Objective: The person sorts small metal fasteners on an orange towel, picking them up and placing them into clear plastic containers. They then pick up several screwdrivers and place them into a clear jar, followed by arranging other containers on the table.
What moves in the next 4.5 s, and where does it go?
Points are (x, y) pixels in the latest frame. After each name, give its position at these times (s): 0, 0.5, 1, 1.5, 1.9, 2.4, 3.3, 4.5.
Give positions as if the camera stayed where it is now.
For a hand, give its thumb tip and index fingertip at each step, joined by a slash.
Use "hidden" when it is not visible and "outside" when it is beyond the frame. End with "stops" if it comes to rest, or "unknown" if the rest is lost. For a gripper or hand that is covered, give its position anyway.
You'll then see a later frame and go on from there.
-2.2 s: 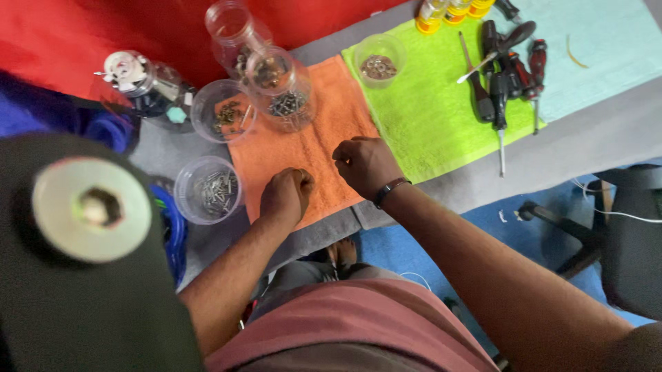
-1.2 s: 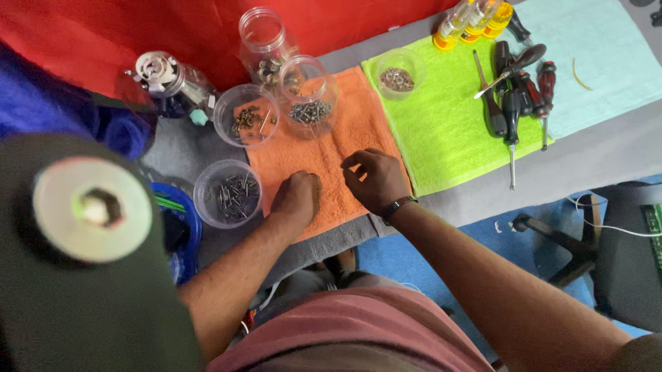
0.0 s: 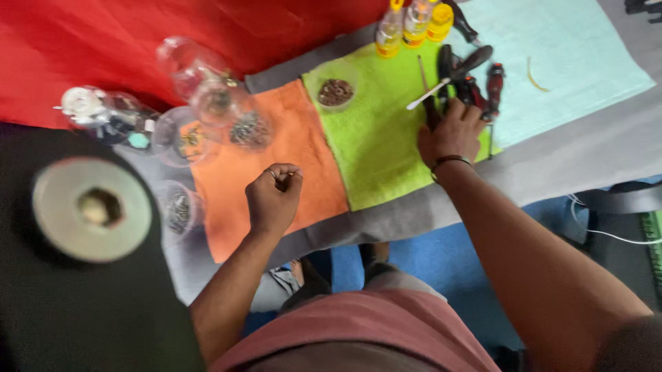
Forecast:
black-handled long screwdriver: hidden (424, 144) (376, 126) (160, 118) outside (77, 77) (136, 78) (136, 78)
dark-handled flathead screwdriver: (428, 99) (428, 99) (428, 99) (428, 99) (428, 99) (428, 99) (428, 99) (351, 98)
left hand: (297, 172)/(295, 172) (355, 165)/(353, 164) (356, 152)/(343, 135) (188, 131)/(191, 128) (51, 47)/(44, 51) (114, 86)/(91, 76) (119, 62)/(84, 47) (255, 137)/(253, 128)
right hand: (425, 130)/(450, 104) (406, 159)/(433, 112) (344, 112)/(362, 77) (182, 118)/(185, 84) (176, 128)/(183, 115) (198, 126)/(206, 122) (286, 130)/(291, 127) (330, 96)/(353, 98)

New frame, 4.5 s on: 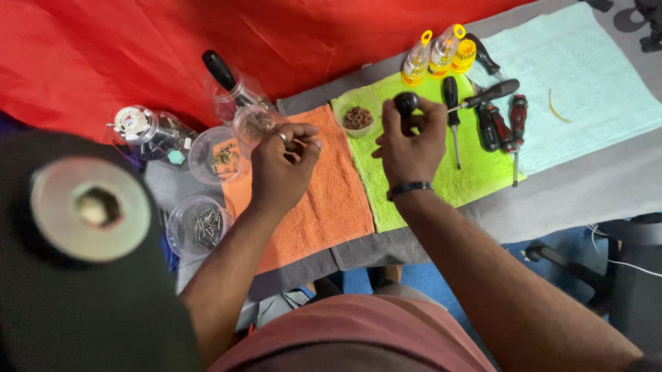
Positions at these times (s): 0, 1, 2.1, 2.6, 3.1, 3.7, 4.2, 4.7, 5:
dark-handled flathead screwdriver: (405, 109) (214, 51) (214, 73) stops
black-handled screwdriver: (453, 116) (453, 116) (440, 110) (428, 127) (328, 143) (143, 50) (199, 75) stops
left hand: (318, 142)/(315, 134) (207, 143)/(200, 134) (335, 142)/(335, 138) (355, 168)/(354, 164) (311, 123)/(303, 118) (127, 44)/(118, 48) (170, 73)/(125, 32) (232, 89)/(220, 63) (345, 136)/(347, 120)
right hand: (389, 107)/(408, 109) (184, 55)/(188, 16) (424, 149)/(442, 137) (418, 148)/(426, 159) (330, 182)/(334, 189) (255, 137)/(256, 118) (278, 152)/(282, 136) (331, 158)/(335, 149) (415, 132)/(429, 121)

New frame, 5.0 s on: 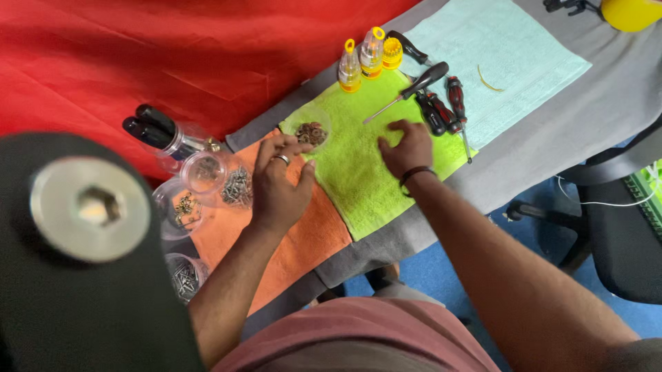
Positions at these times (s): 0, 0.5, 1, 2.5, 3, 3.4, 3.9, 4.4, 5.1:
large black screwdriver with white lettering: (423, 100) (424, 97) (428, 118) (99, 140) (115, 140) (127, 142) (140, 144) stops
left hand: (311, 163)/(308, 148) (321, 165)/(318, 156) (312, 161)/(310, 153) (100, 137)/(84, 127) (106, 140)/(82, 123) (126, 140)/(98, 131) (191, 158)/(150, 151) (198, 158)/(164, 152) (202, 165)/(181, 157)
right hand: (380, 141)/(391, 128) (421, 124)/(431, 113) (410, 138)/(433, 130) (209, 167)/(220, 149) (207, 177)/(214, 156) (217, 176)/(224, 159) (242, 173)/(250, 156) (299, 167)/(306, 154) (422, 135)/(431, 116)

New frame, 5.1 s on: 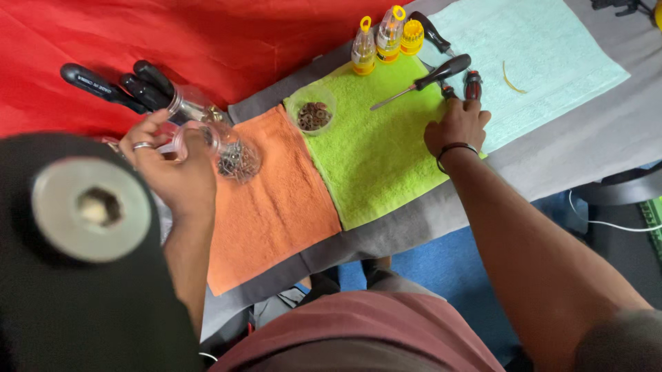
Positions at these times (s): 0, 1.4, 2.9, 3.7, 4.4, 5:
red and black screwdriver: (450, 96) (304, 113) (213, 130) (216, 147) (216, 147) hidden
red and black screwdriver: (473, 95) (473, 95) (479, 108) (395, 77) (143, 105) (150, 122)
left hand: (192, 130)/(169, 120) (281, 147)/(258, 99) (223, 141)/(213, 123) (180, 127)/(166, 114) (165, 123)/(163, 103) (171, 137)/(167, 114)
right hand: (437, 126)/(450, 107) (303, 119)/(316, 96) (453, 132)/(484, 119) (388, 107)/(388, 107) (168, 131)/(175, 104) (182, 139)/(175, 120)

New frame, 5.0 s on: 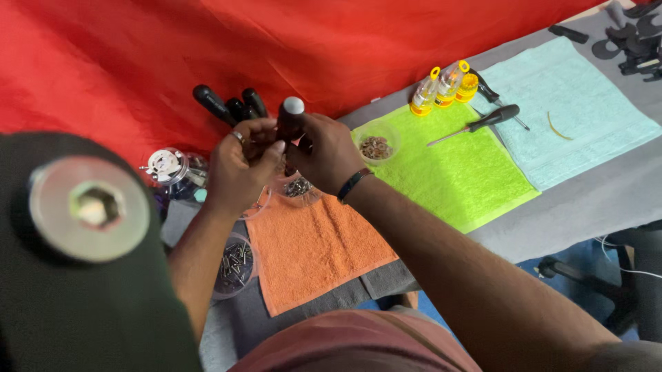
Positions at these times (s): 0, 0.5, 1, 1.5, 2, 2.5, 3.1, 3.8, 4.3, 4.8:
red and black screwdriver: (290, 126) (278, 121) (305, 155) hidden hidden hidden (350, 147) stops
dark gray-handled flathead screwdriver: (476, 125) (476, 125) (476, 125) (476, 125) (453, 120) (455, 135) (430, 123) (281, 120) (296, 151) (340, 151)
left hand: (282, 145)/(279, 125) (277, 139)/(276, 129) (283, 136)/(269, 114) (418, 129)/(415, 115) (432, 158)/(424, 129) (436, 164)/(430, 168) (412, 191)/(411, 188) (283, 165)/(280, 148) (305, 149)/(283, 115) (424, 136)/(424, 132)
right hand: (290, 148)/(287, 130) (292, 152)/(282, 116) (343, 164)/(339, 145) (437, 168)/(435, 154) (485, 182)/(484, 172) (496, 178)/(494, 179) (419, 127)/(414, 135) (278, 136)/(286, 109) (319, 137)/(323, 132) (432, 136)/(431, 130)

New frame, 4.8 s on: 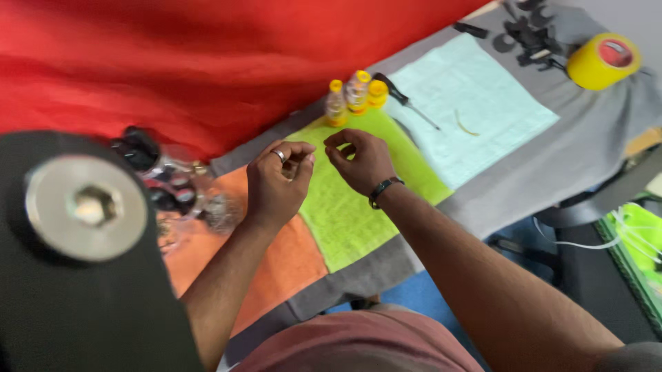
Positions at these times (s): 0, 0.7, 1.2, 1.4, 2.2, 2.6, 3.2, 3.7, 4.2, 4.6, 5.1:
black ribbed-handle screwdriver: (402, 99) (408, 97) (420, 104) (389, 95) (261, 151) (226, 156) (149, 188) (116, 218) (108, 223) stops
clear plastic jar of silver screws: (205, 208) (205, 208) (205, 208) (205, 208) (205, 208) (223, 204) (225, 204) (230, 203) (231, 200) (233, 186) (252, 158)
left hand: (310, 155)/(311, 151) (379, 141)/(379, 136) (378, 136)/(379, 134) (360, 136)/(354, 126) (267, 185)/(259, 170) (211, 183)/(192, 167) (214, 190)/(183, 167) (225, 199)/(180, 167) (224, 202)/(173, 169) (219, 210)/(200, 181) (195, 229)/(187, 221)
right hand: (330, 150)/(331, 144) (431, 125)/(436, 122) (403, 123)/(400, 137) (366, 143)/(364, 153) (264, 137)/(272, 138) (252, 122)/(260, 125) (199, 168)/(207, 155) (181, 182)/(182, 149) (250, 212)/(253, 199) (220, 216)/(230, 154) (237, 183)/(245, 135)

